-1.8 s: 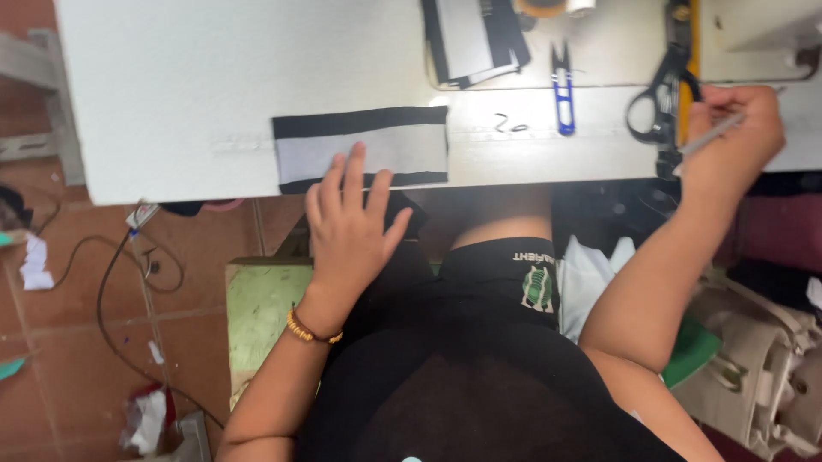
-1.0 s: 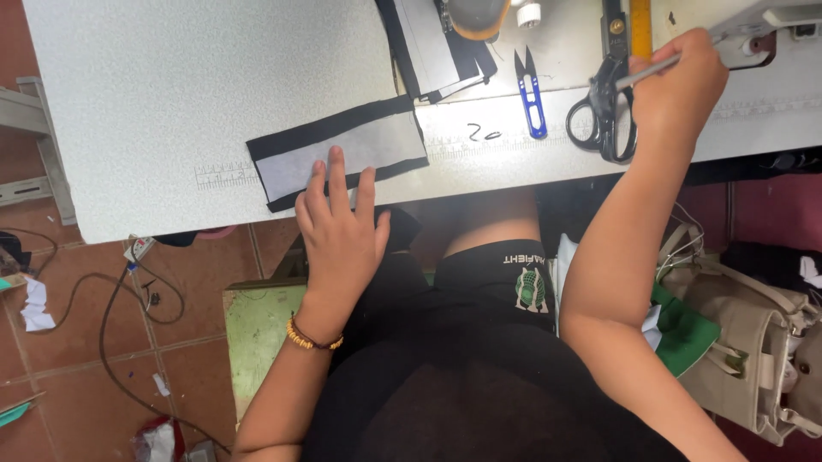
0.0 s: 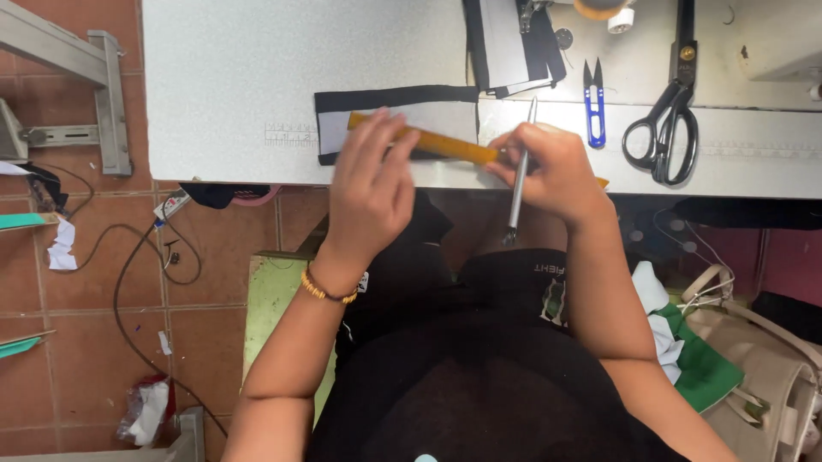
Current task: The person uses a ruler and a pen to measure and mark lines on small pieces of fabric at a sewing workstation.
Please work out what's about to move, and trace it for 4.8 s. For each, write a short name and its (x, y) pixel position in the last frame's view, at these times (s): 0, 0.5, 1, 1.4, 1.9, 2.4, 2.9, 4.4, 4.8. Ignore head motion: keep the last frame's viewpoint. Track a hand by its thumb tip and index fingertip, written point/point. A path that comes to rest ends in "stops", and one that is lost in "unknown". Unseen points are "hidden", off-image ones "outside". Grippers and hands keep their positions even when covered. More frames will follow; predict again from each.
black fabric piece with white interfacing: (397, 126) (395, 142) stops
yellow ruler: (475, 153) (475, 154) (439, 157) (437, 160) (436, 167) stops
silver pen with black topper: (520, 173) (523, 178) (517, 186) (497, 185) (491, 193) (472, 200) (467, 214) (468, 200) (477, 207)
left hand: (401, 160)/(419, 134) (425, 171)/(426, 150) (425, 172)/(430, 156) (423, 175)/(429, 162) (408, 180)/(409, 174) (401, 194)/(409, 172) (386, 203)/(405, 167) (379, 182)/(378, 174) (400, 190)/(399, 167)
right hand: (487, 165)/(512, 161) (481, 164)/(514, 171) (476, 166)/(511, 179) (460, 168)/(493, 181) (448, 178)/(481, 189) (457, 179)/(463, 188) (454, 191)/(458, 196) (437, 181)/(459, 190) (444, 184)/(466, 195)

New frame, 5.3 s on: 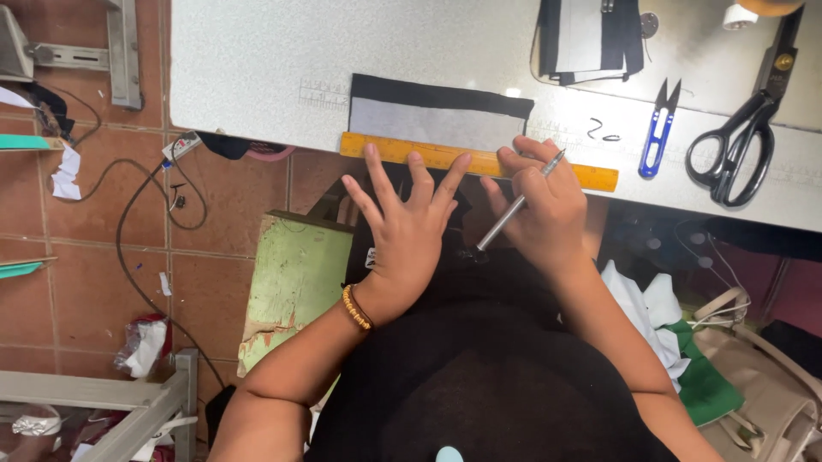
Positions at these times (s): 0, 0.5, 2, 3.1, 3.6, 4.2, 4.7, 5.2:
yellow ruler: (479, 162) (475, 165) (482, 165) (552, 169) (552, 171) (552, 172) (548, 170) (542, 171)
silver pen with black topper: (516, 205) (412, 88) (586, 190) (613, 197) (597, 202) (555, 202) (545, 191) (544, 192)
left hand: (449, 196)/(474, 154) (423, 188)/(461, 155) (454, 206)/(471, 151) (467, 171)/(472, 146) (468, 172)/(470, 149) (470, 171)/(471, 148) (465, 170)/(468, 146) (457, 196)/(460, 156)
right hand: (481, 180)/(510, 196) (353, 86)/(384, 105) (540, 178)/(542, 164) (563, 178)/(583, 188) (545, 185)/(569, 187) (515, 176)/(530, 187) stops

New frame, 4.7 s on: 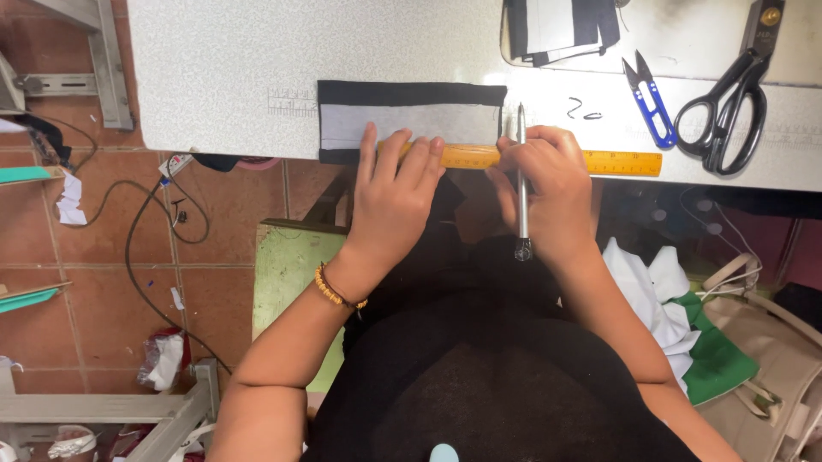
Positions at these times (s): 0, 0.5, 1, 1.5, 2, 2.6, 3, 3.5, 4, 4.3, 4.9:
silver pen with black topper: (523, 181) (523, 181) (526, 178) (529, 178) (528, 177) (545, 177) (546, 175) (541, 178) (532, 179) (511, 146) (419, 91)
left hand: (440, 166)/(440, 142) (434, 194)/(431, 154) (404, 163)/(423, 157) (400, 166)/(420, 158) (401, 166)/(419, 157) (402, 164)/(420, 157) (406, 164)/(421, 158) (412, 163)/(419, 155) (440, 184)/(447, 147) (427, 184)/(446, 146) (416, 182)/(416, 163)
right hand: (492, 166)/(503, 172) (491, 172)/(503, 174) (493, 168)/(507, 170) (493, 171)/(507, 167) (489, 171)/(499, 171) (495, 169)/(515, 171) (497, 168)/(518, 171) (498, 167)/(515, 172) (496, 168)/(509, 174) (495, 122)/(455, 115) (352, 94)/(402, 122)

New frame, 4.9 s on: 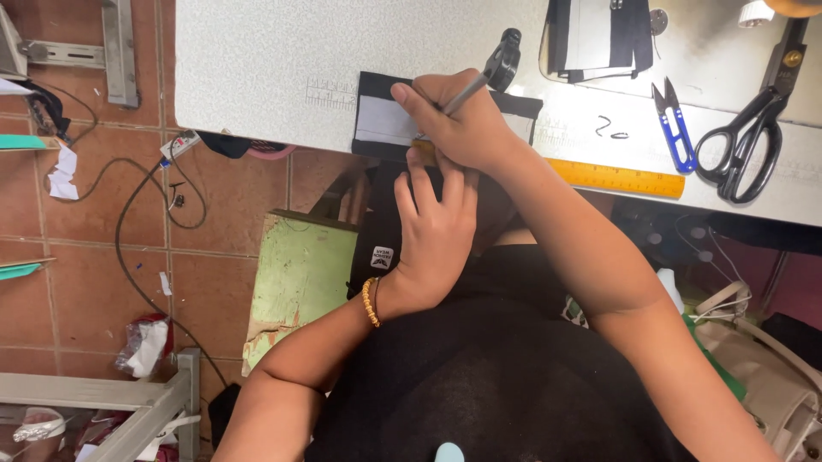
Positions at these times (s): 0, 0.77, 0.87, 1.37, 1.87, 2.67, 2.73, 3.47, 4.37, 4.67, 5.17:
black fabric piece with white interfacing: (446, 126) (446, 126) (443, 115) (479, 74) outside outside outside outside stops
black fabric piece with white interfacing: hidden hidden hidden hidden hidden hidden hidden hidden (540, 276) (604, 291) (563, 256)
yellow ruler: (547, 169) (566, 169) (565, 181) outside outside stops
silver pen with black topper: (465, 92) (639, 223) (648, 243) outside (652, 85) (658, 73) (654, 72) (536, 260) (755, 287) (667, 276) (770, 129)
left hand: (453, 181)/(453, 163) (477, 187)/(479, 143) (456, 188)/(482, 115) (411, 121)/(490, 122) (566, 1)/outside (573, 2)/outside (583, 1)/outside outside (481, 241)/(477, 236) (597, 320)/(596, 241) (578, 249)/(583, 257)
right hand: (399, 89)/(444, 121) (608, 191)/(617, 181) (627, 199)/(621, 200) outside (631, 42)/(659, 13) (650, 51)/(661, 52) (631, 39)/(656, 42) (507, 234)/(521, 235) (668, 269)/(694, 268) (597, 260)/(622, 262) (772, 123)/(763, 125)

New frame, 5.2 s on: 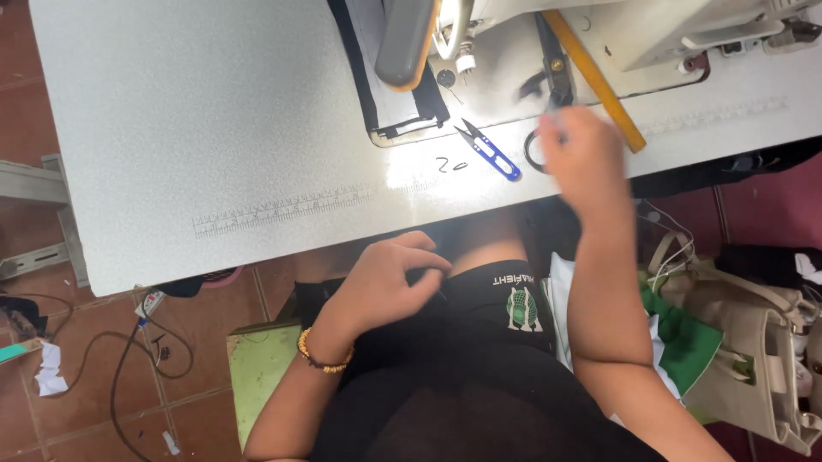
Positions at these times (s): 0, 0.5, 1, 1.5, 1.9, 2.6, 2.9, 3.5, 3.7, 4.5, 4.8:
black fabric piece with white interfacing: (430, 282) (279, 168) (300, 158) (300, 155) (329, 180) (463, 213) (458, 250) (324, 213) (323, 213) (330, 212) (325, 216)
black fabric piece: hidden (367, 240) (349, 249) (349, 262) (387, 264) hidden hidden hidden hidden hidden hidden
silver pen with black topper: (555, 122) (533, 127) (514, 80) (510, 110) stops
large black scissors: (560, 92) (560, 92) (560, 92) (560, 92) (560, 92) (560, 92) (560, 92) (560, 92) (560, 92) (560, 92) (565, 111)
blue thread snips: (488, 150) (517, 140) (478, 165) (434, 195) (412, 222) (564, 142) (626, 110) stops
left hand: (434, 273)/(451, 277) (341, 217)/(371, 190) (333, 232)/(328, 184) (360, 257)/(356, 181) (391, 277)/(383, 182) (431, 294)/(454, 258) (430, 255)/(417, 253) (321, 294)/(342, 282) (384, 237)/(369, 191) (419, 234)/(366, 177) (334, 233)/(379, 179)
right hand: (545, 120)/(550, 121) (527, 128)/(531, 143) (526, 111)/(520, 54) (423, 197)/(439, 196) (401, 214)/(426, 221) (600, 107)/(601, 86) (623, 112)/(626, 94) (376, 239)/(371, 217) (385, 246)/(372, 219) (557, 153)/(572, 136) (553, 143)/(577, 132)

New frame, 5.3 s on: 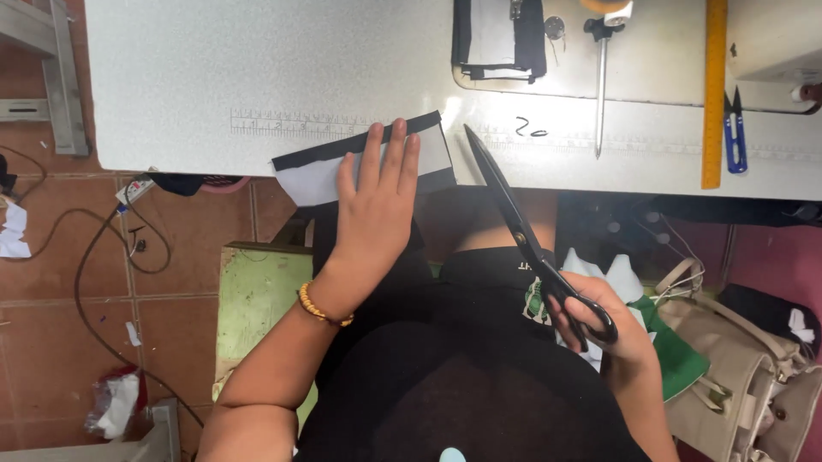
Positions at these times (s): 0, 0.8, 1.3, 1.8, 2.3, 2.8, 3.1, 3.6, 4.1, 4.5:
black fabric piece with white interfacing: (365, 167) (373, 166) (373, 166) (373, 166) (341, 162) (388, 154) (290, 133) (285, 107) (409, 134) (413, 133)
silver pen with black topper: (601, 87) (601, 87) (601, 87) (601, 87) (601, 87) (601, 87) (601, 87) (601, 87) (760, 105) (704, 137)
large black scissors: (539, 263) (490, 238) (491, 237) (486, 227) (576, 227) (702, 109) (706, 89) (710, 95) stops
left hand: (406, 183)/(415, 138) (451, 194)/(416, 128) unknown
right hand: (567, 295)/(553, 310) (498, 273)/(496, 290) (492, 278)/(505, 300) (481, 260)/(493, 284) (575, 275)/(580, 278) (666, 144)/(688, 165) (686, 144)/(718, 122) (488, 184)/(484, 185) (734, 143)/(731, 125) (681, 148)/(699, 169)

